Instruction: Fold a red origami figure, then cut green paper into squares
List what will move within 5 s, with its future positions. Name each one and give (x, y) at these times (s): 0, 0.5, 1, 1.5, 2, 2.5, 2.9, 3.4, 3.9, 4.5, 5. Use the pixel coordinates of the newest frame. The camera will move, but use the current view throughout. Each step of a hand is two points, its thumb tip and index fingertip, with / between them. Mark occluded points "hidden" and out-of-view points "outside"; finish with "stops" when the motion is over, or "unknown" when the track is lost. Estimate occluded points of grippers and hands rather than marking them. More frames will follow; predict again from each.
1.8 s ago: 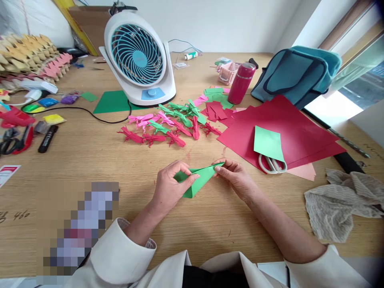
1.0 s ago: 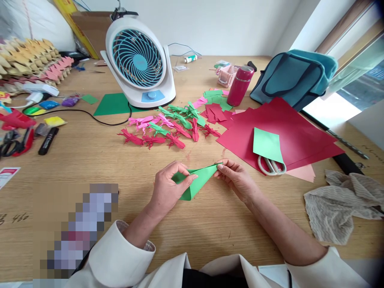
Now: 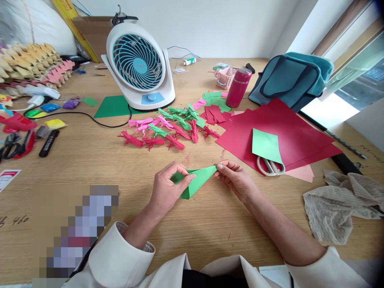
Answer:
folded green paper: (199, 180) (196, 179) (195, 185) (194, 190) (193, 190) (185, 186) stops
left hand: (192, 175)/(186, 179) (190, 173)/(186, 176) (191, 176)/(187, 179) (189, 180)/(190, 178) (191, 181)/(192, 180) (209, 202)/(211, 190) (206, 203)/(210, 190) (204, 203)/(210, 189) (205, 204)/(210, 190) (205, 206)/(210, 191) (207, 212)/(209, 190)
right hand: (218, 165)/(218, 168) (216, 166)/(219, 169) (215, 176)/(214, 178) (216, 179)/(209, 184) (215, 180)/(208, 184) (213, 181)/(207, 184) (213, 181)/(207, 185) (213, 183)/(203, 183) (228, 175)/(216, 174) (221, 198)/(207, 187) (219, 198)/(206, 188)

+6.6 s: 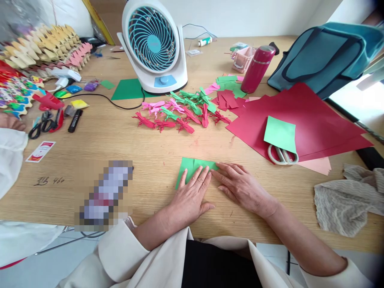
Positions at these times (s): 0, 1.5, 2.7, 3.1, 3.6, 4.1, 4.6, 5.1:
folded green paper: (194, 167) (198, 170) (202, 153) (207, 149) (207, 141) stops
left hand: (214, 203)/(211, 175) (198, 215)/(195, 182) (203, 158)/(198, 146) (200, 148)/(194, 132) (212, 157)/(205, 159) (209, 159)/(202, 161) (206, 155)/(198, 159) (195, 146)/(188, 150)
right hand: (220, 186)/(210, 172) (217, 178)/(219, 160) (216, 157)/(217, 152) (215, 157)/(219, 159) (214, 152)/(218, 156) (206, 163)/(205, 163) (209, 162)/(215, 166) (209, 163)/(216, 167)

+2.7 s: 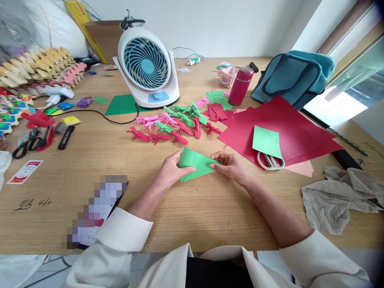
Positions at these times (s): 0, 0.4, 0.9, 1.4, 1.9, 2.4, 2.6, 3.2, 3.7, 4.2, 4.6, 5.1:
folded green paper: (196, 164) (200, 159) (200, 152) (203, 153) (203, 154) (202, 153) (195, 149) (191, 150) (192, 148) (192, 157) (188, 161) (190, 169)
left hand: (197, 169)/(192, 157) (194, 159)/(188, 144) (206, 168)/(200, 170) (203, 169)/(197, 172) (200, 165)/(193, 170) (189, 158)/(183, 161) (183, 154)/(177, 158) (176, 151)/(172, 154) (182, 153)/(179, 154) (179, 153)/(177, 158) (180, 151)/(177, 160) (183, 155)/(184, 162)
right hand: (209, 167)/(210, 162) (209, 167)/(213, 169) (207, 162)/(212, 166) (201, 174)/(200, 173) (203, 172)/(210, 176) (203, 173)/(210, 176) (203, 173)/(211, 175) (203, 176)/(211, 180) (201, 175)/(210, 181) (215, 167)/(220, 175) (264, 158)/(270, 157) (269, 163)/(269, 164)

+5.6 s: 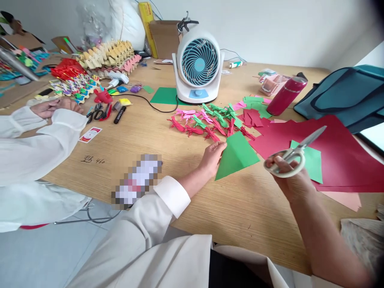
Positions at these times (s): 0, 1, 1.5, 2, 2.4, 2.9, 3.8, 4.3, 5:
folded green paper: (236, 156) (237, 156) (247, 151) (239, 148) (229, 138) (228, 131) (236, 137) stops
white-handled scissors: (297, 152) (259, 160) (274, 159) (269, 159) (258, 165) (255, 174) stops
left hand: (229, 144)/(226, 148) (229, 141)/(223, 146) (244, 156)/(238, 160) (231, 144)/(227, 153) (220, 135)/(220, 138) (218, 133)/(223, 131) (230, 142)/(231, 137) stops
right hand: (273, 158)/(278, 161) (237, 168)/(242, 165) (248, 164)/(256, 166) (248, 163)/(251, 163) (251, 168)/(247, 178) (252, 177)/(251, 189) (251, 176)/(247, 189) stops

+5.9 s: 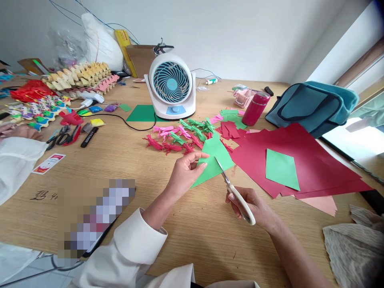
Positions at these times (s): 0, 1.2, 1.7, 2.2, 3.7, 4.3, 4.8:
folded green paper: (213, 160) (215, 165) (215, 170) (215, 171) (214, 181) (215, 189) (215, 190)
left hand: (208, 165)/(209, 158) (209, 166)/(209, 164) (211, 169)/(212, 165) (211, 168)/(212, 165) (211, 169)/(215, 168) (213, 171)/(217, 171) (213, 172)/(217, 172)

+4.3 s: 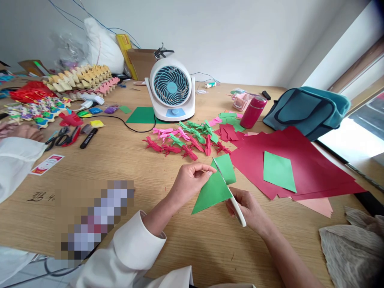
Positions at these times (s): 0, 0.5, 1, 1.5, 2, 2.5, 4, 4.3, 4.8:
folded green paper: (213, 190) (213, 192) (214, 193) (213, 193) (214, 194) (207, 186) (174, 170) stops
white-handled scissors: (230, 194) (230, 193) (229, 190) (229, 189) (229, 188) (236, 180) (250, 180) stops
left hand: (211, 172)/(216, 172) (211, 173)/(216, 173) (214, 174)/(218, 176) (214, 175)/(218, 175) (215, 176)/(219, 176) (208, 172)/(210, 169) (213, 185)/(217, 186) stops
right hand: (224, 199)/(234, 209) (224, 200)/(233, 209) (227, 202)/(233, 208) (222, 199)/(230, 209) (225, 199)/(231, 208) (230, 185)/(232, 197) (269, 181)/(283, 172) (276, 179)/(284, 173) (272, 167)/(283, 159)

